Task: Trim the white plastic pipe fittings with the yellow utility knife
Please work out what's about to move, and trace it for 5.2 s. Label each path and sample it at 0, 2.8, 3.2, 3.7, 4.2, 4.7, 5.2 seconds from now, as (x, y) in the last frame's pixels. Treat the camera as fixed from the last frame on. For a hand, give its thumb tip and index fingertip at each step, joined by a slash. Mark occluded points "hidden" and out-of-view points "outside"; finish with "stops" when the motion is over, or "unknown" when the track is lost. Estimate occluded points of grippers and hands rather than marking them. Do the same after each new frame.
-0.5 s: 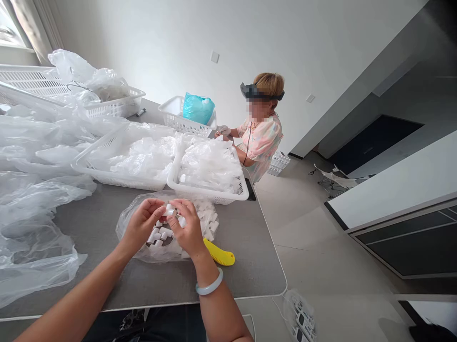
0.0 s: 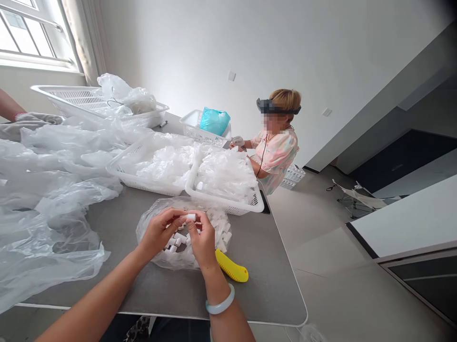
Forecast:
white plastic pipe fitting: (191, 218) hidden (184, 162) hidden hidden hidden hidden
small translucent plastic bag: hidden hidden (172, 173) (171, 174) (193, 184) (224, 173) (231, 171)
left hand: (184, 217)/(187, 217) (165, 160)/(157, 162) (168, 181)/(151, 178) unknown
right hand: (188, 217)/(187, 215) (191, 186)/(196, 188) (183, 160)/(183, 162) (185, 170)/(181, 169) (211, 176)/(211, 179) (233, 170)/(235, 164) (243, 171)/(245, 159)

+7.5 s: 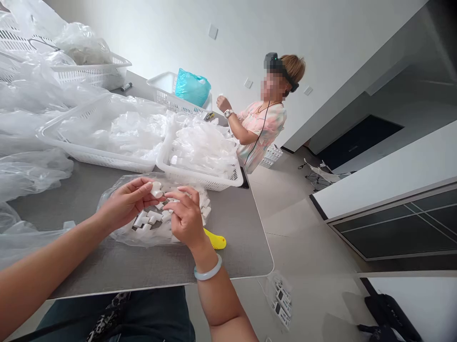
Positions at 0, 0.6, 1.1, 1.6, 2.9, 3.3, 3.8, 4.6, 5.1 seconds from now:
yellow utility knife: (214, 239) (214, 239) (214, 239) (214, 239) (200, 234) (211, 219) (190, 206) (185, 206) (185, 207)
white plastic pipe fitting: (155, 190) (160, 194) (157, 193) (162, 198) (157, 188) (157, 187) (161, 192) (157, 195) (156, 194)
right hand: (174, 209)/(159, 211) (160, 212)/(144, 219) (179, 195)/(176, 195) (165, 200)/(166, 195) (191, 229)/(188, 222) (207, 218)/(196, 213) (171, 197)/(168, 196) (161, 198)/(173, 206) (157, 199)/(172, 208)

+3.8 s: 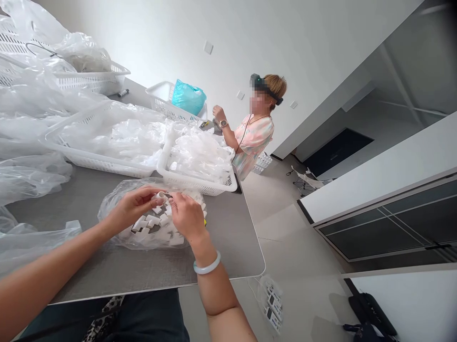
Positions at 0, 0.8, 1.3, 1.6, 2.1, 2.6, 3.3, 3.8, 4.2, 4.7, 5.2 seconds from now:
right hand: (170, 201)/(168, 200) (161, 203)/(171, 210) stops

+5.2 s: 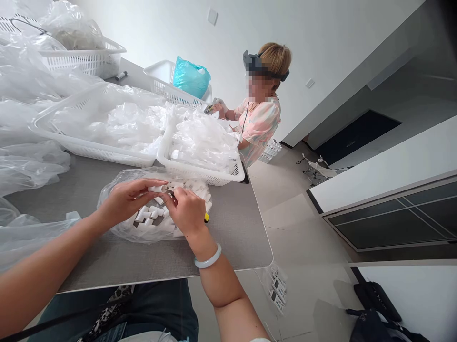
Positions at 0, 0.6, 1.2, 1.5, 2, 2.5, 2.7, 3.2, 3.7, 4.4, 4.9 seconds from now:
right hand: (159, 194)/(172, 204) (160, 195)/(172, 204) (157, 196)/(170, 204) (158, 195)/(172, 202) (155, 195)/(170, 205) (155, 195)/(170, 205) (158, 196)/(171, 204) (158, 196)/(171, 204) (160, 194)/(172, 203) (162, 193)/(173, 202) (169, 188)/(176, 201)

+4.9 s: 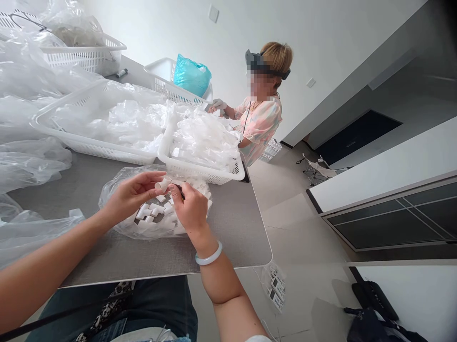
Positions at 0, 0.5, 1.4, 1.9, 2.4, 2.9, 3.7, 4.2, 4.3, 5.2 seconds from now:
left hand: (162, 190)/(166, 176) (156, 183)/(163, 177) (159, 185)/(159, 180) (158, 185)/(157, 180) (158, 185)/(157, 180) (158, 186)/(159, 180) (163, 189)/(165, 178) (159, 185)/(162, 174) (160, 186)/(162, 175) (161, 190)/(160, 187)
right hand: (169, 185)/(177, 198) (160, 189)/(172, 196) (155, 192)/(171, 199) (154, 192)/(171, 200) (154, 192)/(171, 200) (154, 192)/(170, 197) (163, 190)/(173, 200) stops

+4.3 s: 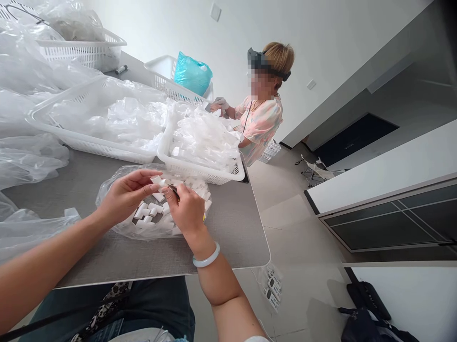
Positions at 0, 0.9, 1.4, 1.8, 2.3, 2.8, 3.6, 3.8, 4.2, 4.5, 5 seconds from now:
left hand: (160, 185)/(161, 175) (161, 190)/(160, 187) (157, 186)/(164, 180) (156, 187)/(162, 180) (155, 185)/(163, 176) (160, 194)/(168, 176) (157, 188)/(166, 176) (156, 187)/(165, 177) (157, 187)/(162, 188) (158, 189)/(164, 191) (159, 189)/(167, 181)

